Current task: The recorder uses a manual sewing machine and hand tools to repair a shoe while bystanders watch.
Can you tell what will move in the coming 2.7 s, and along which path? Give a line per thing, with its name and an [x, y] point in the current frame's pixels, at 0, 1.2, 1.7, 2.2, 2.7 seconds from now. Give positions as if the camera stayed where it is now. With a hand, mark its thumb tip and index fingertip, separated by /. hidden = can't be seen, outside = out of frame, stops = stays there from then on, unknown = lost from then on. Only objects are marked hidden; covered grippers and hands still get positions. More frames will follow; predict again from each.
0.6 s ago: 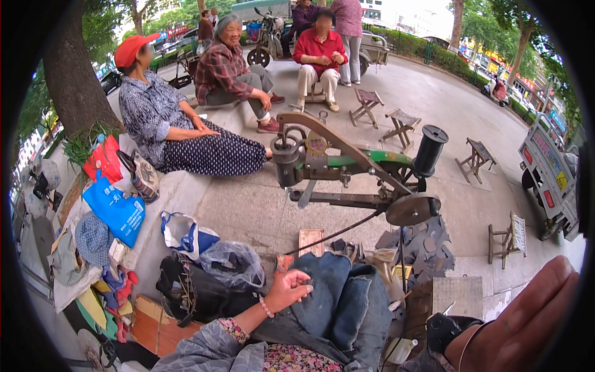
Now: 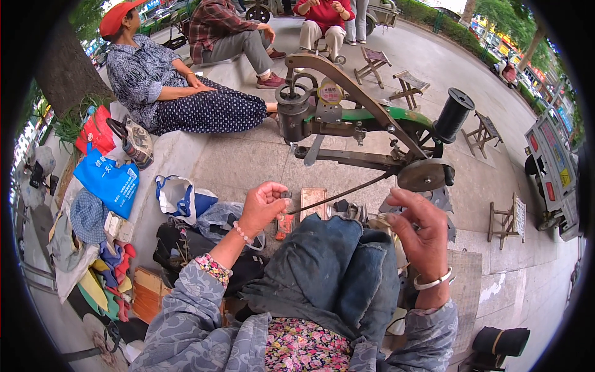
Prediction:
small round metal bobbin: [286, 195] [295, 185] [287, 176] [285, 180] [282, 174]
left hand: [289, 202]/[287, 193] [297, 192]/[296, 183] [290, 182]/[287, 173] [288, 185]/[285, 177] [284, 178]/[281, 170]
right hand: [393, 219]/[395, 192] [448, 183]/[458, 167] [437, 179]/[450, 160] [436, 181]/[452, 160] [431, 181]/[452, 160]

